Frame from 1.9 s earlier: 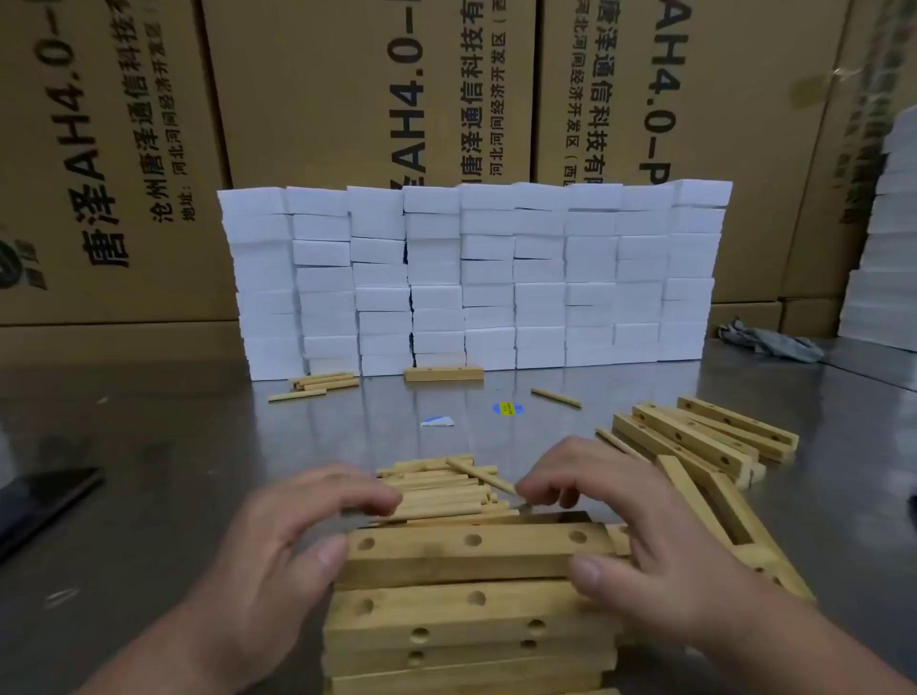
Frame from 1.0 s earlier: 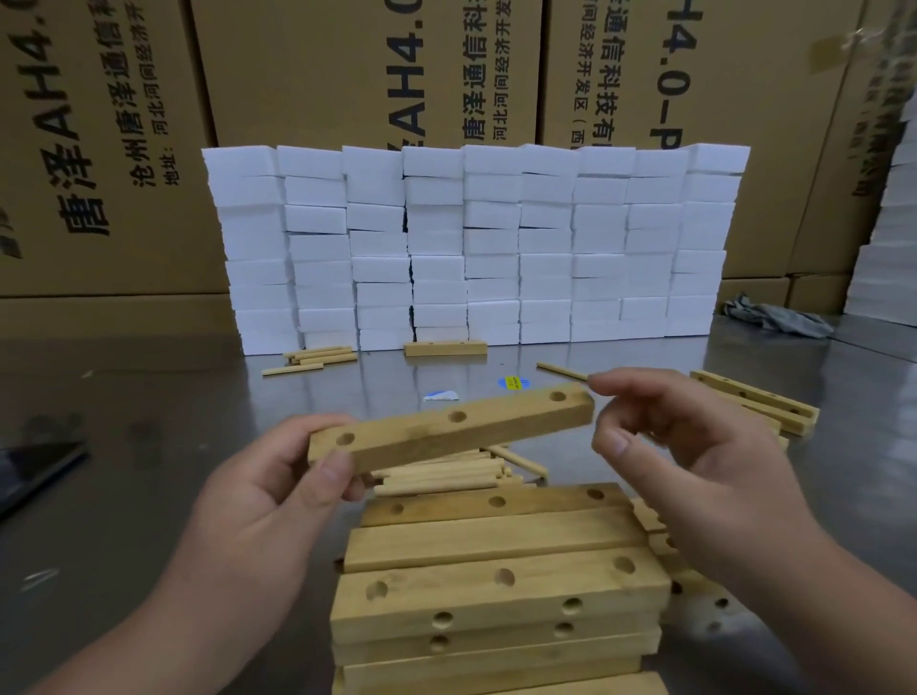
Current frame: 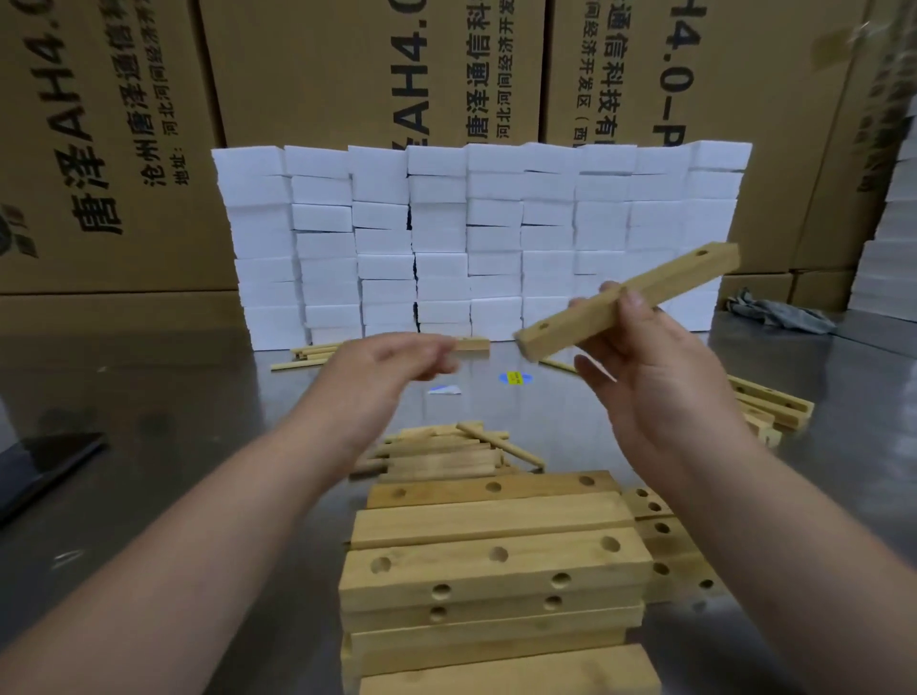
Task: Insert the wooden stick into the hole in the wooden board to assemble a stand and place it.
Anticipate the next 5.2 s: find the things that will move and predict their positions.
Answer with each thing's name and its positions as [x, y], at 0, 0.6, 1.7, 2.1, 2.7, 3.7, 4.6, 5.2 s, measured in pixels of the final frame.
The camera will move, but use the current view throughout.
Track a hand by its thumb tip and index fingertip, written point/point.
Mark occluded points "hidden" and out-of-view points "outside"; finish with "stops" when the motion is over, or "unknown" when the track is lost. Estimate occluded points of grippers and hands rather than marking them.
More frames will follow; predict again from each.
wooden board with holes: [628, 301] [616, 347] [575, 388] [567, 392] [557, 390] [623, 349] [617, 378] [604, 367]
wooden dowel stick: [502, 444] [498, 425] [445, 355] [439, 366] [432, 365] [547, 270] [543, 296] [535, 290]
wooden dowel stick: hidden hidden hidden hidden hidden hidden [400, 464] [384, 412]
left hand: [445, 348]/[466, 354] [484, 408]/[476, 424] [399, 370]/[418, 362] [402, 386]/[421, 392] [400, 373]/[435, 366] [352, 422]/[383, 409] [371, 469]/[375, 455] [344, 409]/[358, 410]
right hand: [612, 288]/[583, 305] [623, 331]/[585, 357] [563, 360]/[523, 326] [555, 365]/[513, 330] [542, 362]/[508, 315] [628, 318]/[628, 267] [619, 361]/[615, 310] [602, 357]/[604, 319]

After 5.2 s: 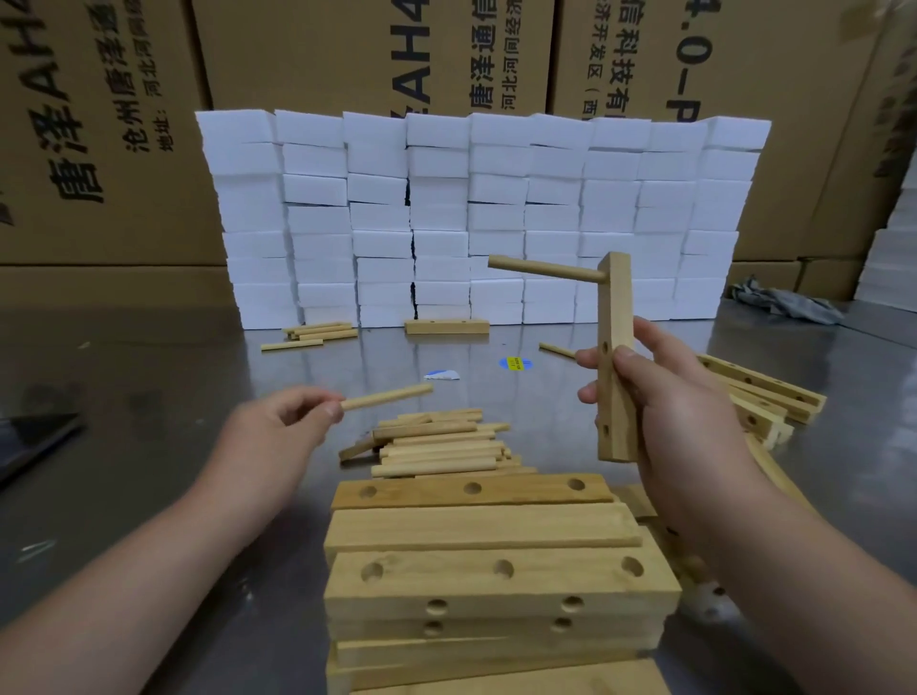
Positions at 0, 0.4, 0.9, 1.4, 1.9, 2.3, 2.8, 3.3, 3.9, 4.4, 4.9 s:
wooden board with holes: [616, 355] [600, 337] [575, 344] [574, 340] [575, 340] [588, 324] [623, 335] [615, 342] [624, 322] [642, 317] [644, 303]
wooden dowel stick: [546, 269] [500, 250] [461, 254] [454, 248] [451, 249] [477, 225] [555, 244] [543, 257] [551, 206] [567, 203] [546, 178]
wooden dowel stick: [378, 398] [433, 345] [482, 357] [482, 355] [481, 357] [485, 335] [546, 312] [536, 325] [536, 290] [551, 287] [539, 290]
wooden dowel stick: hidden hidden hidden hidden hidden hidden hidden [412, 393] [532, 408] [549, 429] [544, 428]
left hand: [335, 395]/[350, 395] [366, 353]/[382, 347] [416, 371]/[427, 323] [440, 367]/[449, 339] [420, 359]/[436, 354] [390, 301]/[422, 314] [378, 429]/[389, 400] [369, 395]/[383, 395] [462, 411]/[493, 367] [477, 443]/[513, 407] [488, 426]/[525, 418]
right hand: [615, 345]/[618, 303] [599, 319]/[596, 254] [565, 354]/[576, 255] [568, 359]/[580, 251] [561, 371]/[578, 254] [577, 338]/[598, 242] [631, 319]/[618, 302] [620, 325]/[616, 307] [639, 305]/[590, 311] [657, 302]/[618, 287] [657, 307]/[629, 246]

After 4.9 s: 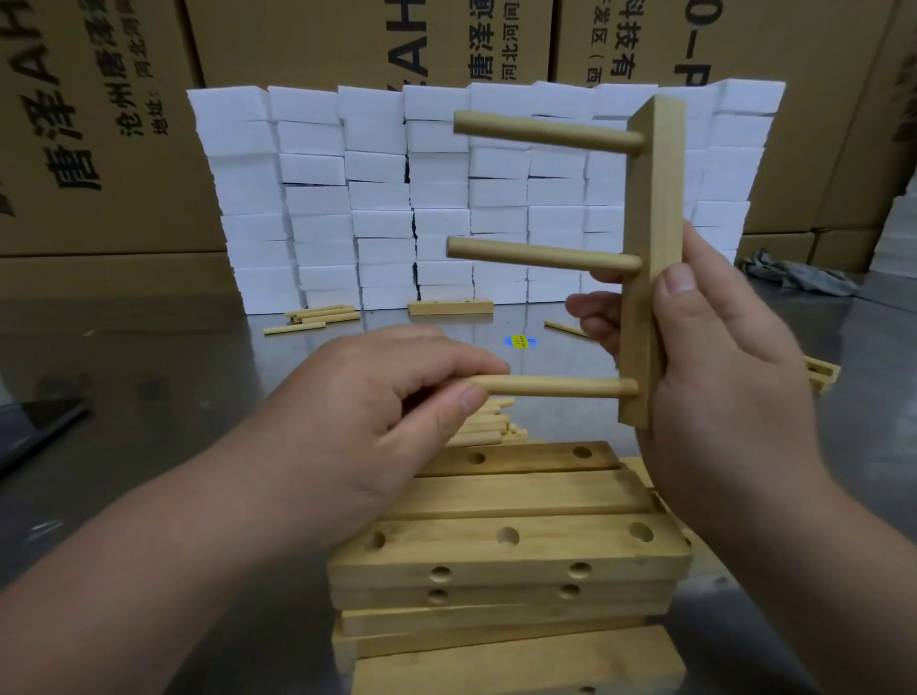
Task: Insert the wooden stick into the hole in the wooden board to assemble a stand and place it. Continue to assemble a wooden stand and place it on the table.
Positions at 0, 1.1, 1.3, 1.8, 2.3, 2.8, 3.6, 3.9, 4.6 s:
wooden board with holes: [652, 264] [653, 262] [638, 294] [569, 383] [465, 303] [394, 364] [433, 340] stops
wooden dowel stick: [547, 132] [550, 131] [535, 173] [421, 264] [372, 221] [342, 328] [392, 305] stops
wooden dowel stick: [542, 255] [544, 250] [558, 253] [550, 296] [463, 220] [391, 322] [433, 303] stops
wooden dowel stick: [547, 385] [556, 380] [585, 362] [747, 352] [567, 206] [440, 317] [473, 299] [464, 306] [464, 306]
darker wooden dowel stick: hidden hidden hidden hidden hidden [372, 426] [372, 426] [372, 426] [399, 400]
left hand: [490, 391]/[528, 383] [552, 319]/[536, 377] [422, 266]/[460, 284] [470, 356]/[481, 288] [388, 294]/[374, 256] [348, 358]/[339, 356] [378, 332]/[382, 347] [377, 350]/[395, 357] [370, 409]/[373, 417]
right hand: [666, 265]/[636, 201] [665, 257]/[622, 203] [638, 278]/[587, 273] [602, 377]/[476, 370] [633, 271]/[556, 320] [608, 304]/[561, 329] [609, 305]/[572, 324] [613, 310]/[590, 320] [649, 387]/[636, 366]

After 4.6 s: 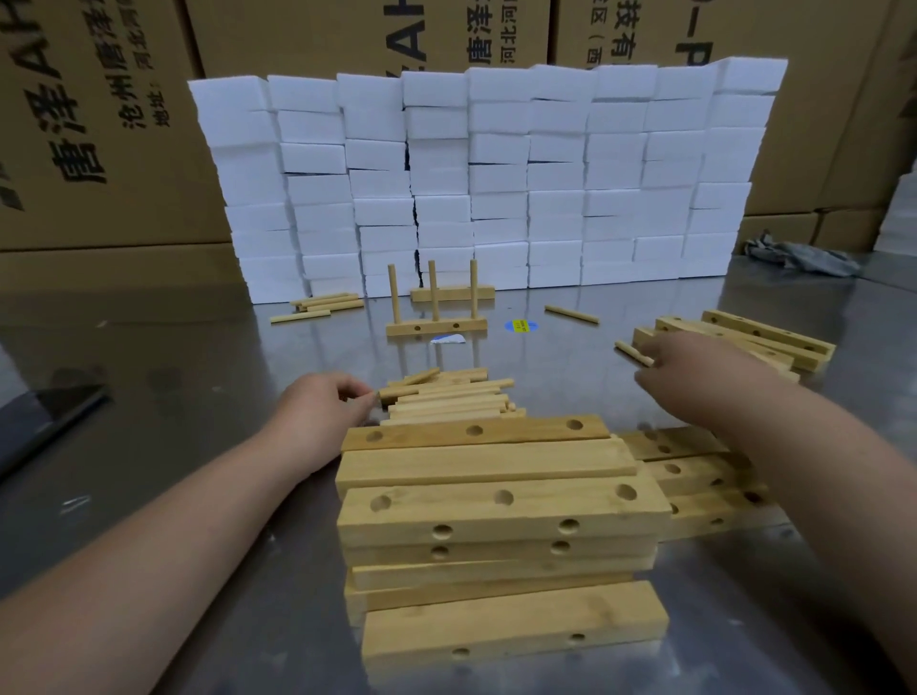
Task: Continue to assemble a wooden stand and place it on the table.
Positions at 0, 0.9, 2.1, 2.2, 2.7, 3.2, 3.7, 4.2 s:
darker wooden board with holes: [476, 433] [476, 433] [509, 332] [531, 312] [530, 323] [545, 334] [541, 317] [539, 311]
darker wooden dowel stick: [403, 384] [428, 359] [395, 329] [389, 322] [414, 334] [425, 329] [437, 307] [435, 302]
left hand: [375, 392]/[378, 400] [383, 370]/[398, 377] [352, 350]/[366, 351] [346, 345]/[359, 346] [374, 350]/[388, 355] [389, 339]/[409, 332] [394, 317]/[426, 322] [394, 314]/[419, 340]
right hand: [645, 367]/[633, 347] [559, 357]/[543, 366] [557, 337]/[545, 341] [575, 323]/[567, 324] [576, 303]/[558, 326] [576, 351]/[525, 323] [555, 315]/[519, 300] [556, 320]/[519, 288]

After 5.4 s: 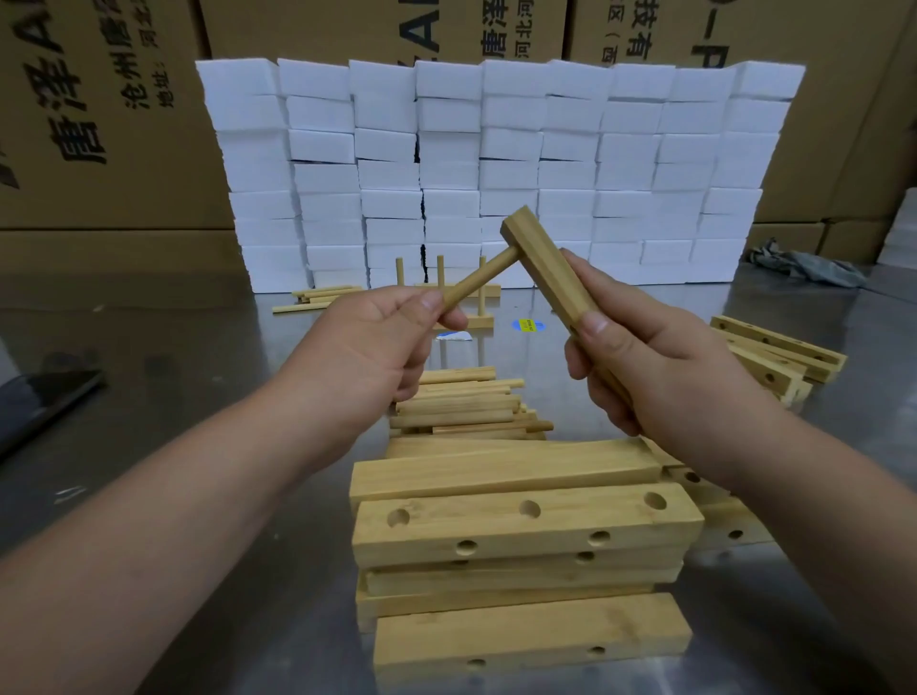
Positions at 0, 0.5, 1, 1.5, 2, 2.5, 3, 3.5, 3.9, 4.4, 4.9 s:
darker wooden board with holes: [573, 308] [647, 304] [620, 322] [613, 316] [591, 294] [579, 297] [567, 302] [601, 284] [586, 296] [572, 299] [575, 289]
darker wooden dowel stick: [473, 282] [568, 230] [550, 241] [540, 233] [489, 200] [467, 218] [457, 216] [520, 179] [508, 188] [493, 181] [473, 186]
pale wooden dowel stick: hidden [452, 417] [452, 417] [449, 330] [512, 306] [495, 313] [489, 316] [453, 284] [452, 293] [460, 284] [492, 295]
left hand: [430, 286]/[466, 323] [422, 391]/[441, 387] [411, 428]/[451, 399] [411, 339]/[434, 338] [455, 322]/[488, 302] [461, 323]/[494, 319] [449, 301]/[471, 347] [417, 307]/[428, 315] [440, 318]/[479, 303] [452, 286]/[468, 274] [455, 300]/[495, 291]
right hand: [577, 309]/[545, 246] [646, 300]/[627, 269] [615, 313]/[613, 288] [612, 310]/[606, 269] [595, 299]/[581, 230] [580, 309]/[568, 228] [569, 322]/[552, 233] [602, 296]/[615, 219] [590, 303]/[594, 233] [567, 317]/[571, 223] [573, 310]/[580, 202]

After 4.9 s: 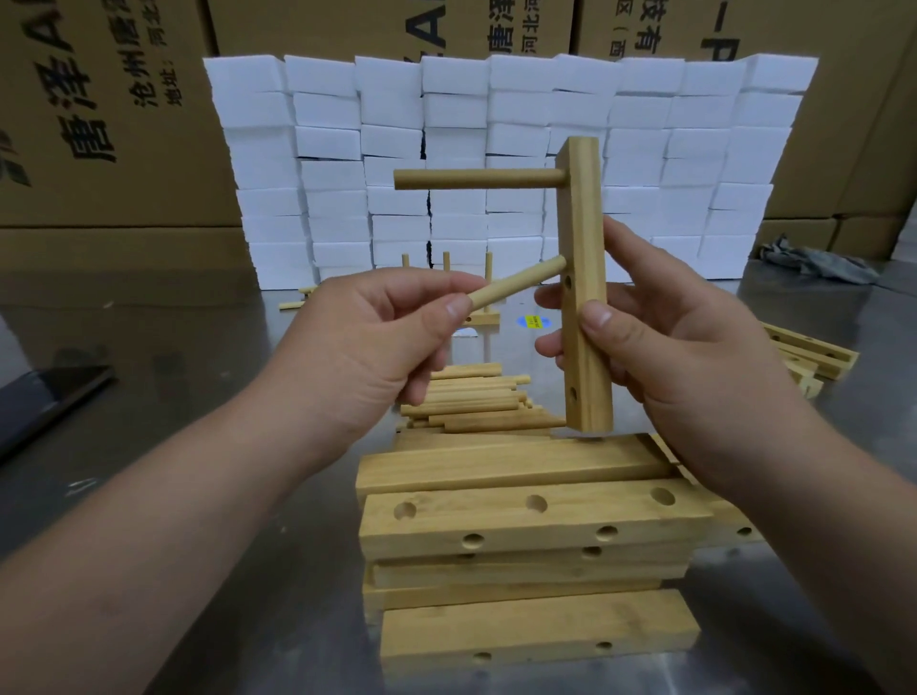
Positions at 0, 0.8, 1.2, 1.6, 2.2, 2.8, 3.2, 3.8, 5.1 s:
darker wooden board with holes: [583, 284] [574, 274] [593, 266] [627, 274] [609, 299] [603, 303] [618, 284] [634, 274] [693, 240]
darker wooden dowel stick: [480, 179] [445, 188] [483, 156] [576, 152] [557, 193] [548, 200] [562, 175] [578, 157] [609, 115]
pale wooden dowel stick: [499, 289] [497, 303] [491, 278] [556, 232] [540, 257] [534, 267] [542, 251] [556, 234] [597, 223]
wooden dowel stick: hidden hidden hidden [468, 406] [468, 406] [466, 380] [536, 353] [528, 350] [611, 341]
left hand: [462, 295]/[502, 285] [492, 270]/[498, 330] [396, 222]/[461, 263] [419, 384]/[448, 380] [435, 398]/[436, 403] [430, 377]/[434, 381] [480, 359]/[506, 335] [478, 353]/[512, 335] [579, 322]/[585, 359]
right hand: [581, 304]/[588, 196] [583, 325]/[573, 193] [590, 292]/[606, 189] [628, 277]/[608, 241] [606, 299]/[588, 268] [603, 304]/[583, 273] [619, 287]/[609, 243] [635, 274]/[617, 237] [698, 250]/[668, 199]

